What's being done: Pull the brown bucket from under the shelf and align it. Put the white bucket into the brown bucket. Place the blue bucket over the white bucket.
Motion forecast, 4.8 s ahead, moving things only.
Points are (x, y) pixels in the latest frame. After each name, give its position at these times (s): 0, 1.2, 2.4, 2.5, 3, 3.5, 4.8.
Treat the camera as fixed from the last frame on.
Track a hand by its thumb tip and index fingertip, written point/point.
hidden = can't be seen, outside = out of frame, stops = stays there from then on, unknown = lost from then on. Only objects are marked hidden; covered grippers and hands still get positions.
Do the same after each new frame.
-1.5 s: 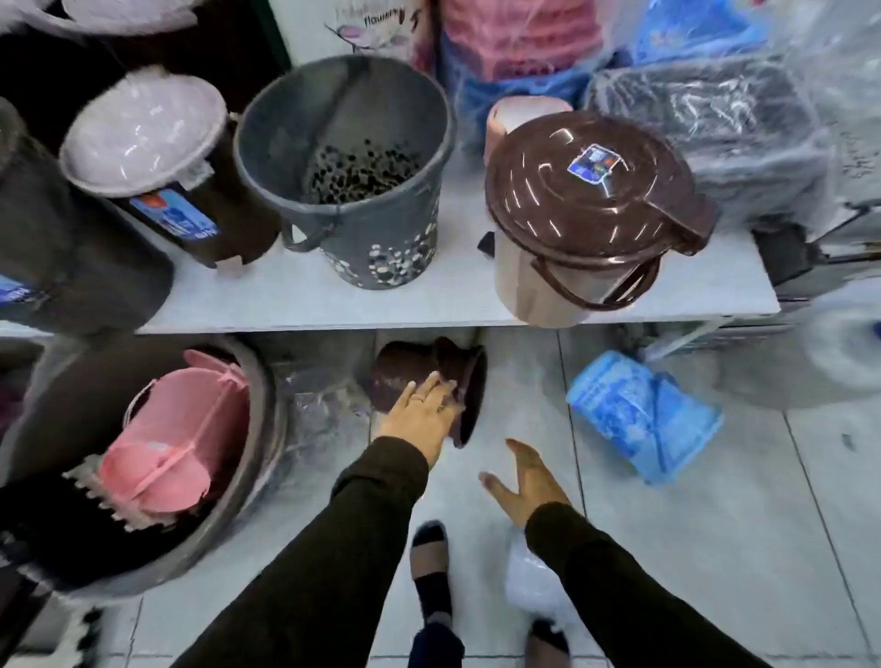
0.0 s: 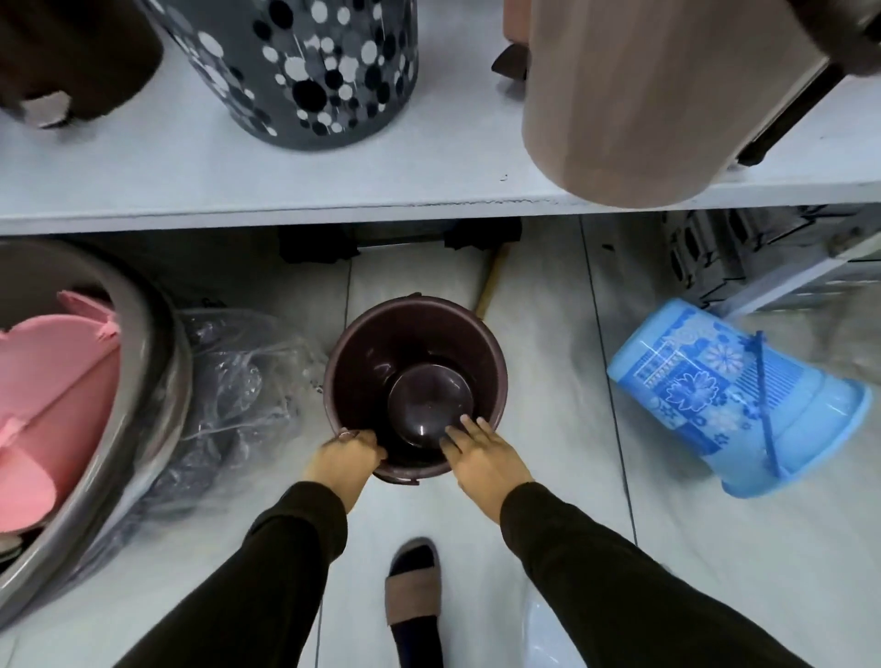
white translucent bucket: hidden (600, 587) (596, 633) stops
blue floral bucket: (736, 399) (736, 399) (735, 383) (744, 390) (719, 439) (713, 440) (410, 436)
left hand: (358, 458)/(391, 439) (540, 635)/(556, 635) (845, 451)/(836, 430) (839, 434)/(818, 414) (670, 487)/(662, 484) (711, 507)/(686, 522) (349, 514)/(328, 518)
right hand: (474, 469)/(456, 434) outside (790, 479)/(786, 468) (796, 477)/(795, 474) (812, 579)/(802, 578) (784, 523)/(780, 511) (479, 483)/(494, 458)

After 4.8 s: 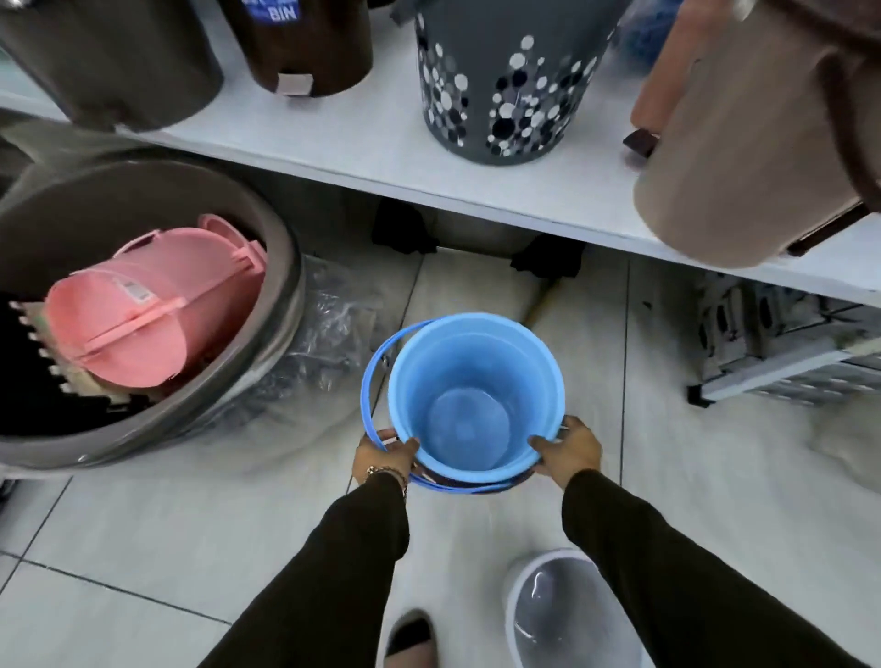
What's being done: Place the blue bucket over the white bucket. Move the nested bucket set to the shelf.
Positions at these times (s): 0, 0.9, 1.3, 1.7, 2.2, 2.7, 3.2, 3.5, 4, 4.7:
brown plastic bucket: (475, 482) (475, 482) (475, 482) (475, 482) (466, 462) (458, 444) (465, 430) (474, 405) hidden outside
white translucent bucket: (567, 613) (568, 623) (610, 617) (635, 464) (474, 425) (471, 435) (483, 437) (508, 403) hidden outside
blue floral bucket: (475, 398) (466, 430) (466, 430) (466, 430) (466, 430) (475, 435) (489, 449) (540, 450) hidden outside
left hand: (417, 442)/(398, 442) (518, 603)/(461, 583) outside/(574, 646) (602, 572)/(584, 523) (435, 484)/(414, 462) (432, 471)/(415, 479) (415, 488)/(388, 472) (308, 601)/(262, 546) unknown
right hand: (525, 447)/(541, 430) (611, 665)/(664, 661) outside (741, 567)/(728, 572) (529, 476)/(564, 460) (506, 479)/(534, 475) (526, 526)/(555, 516) outside/(768, 656) unknown

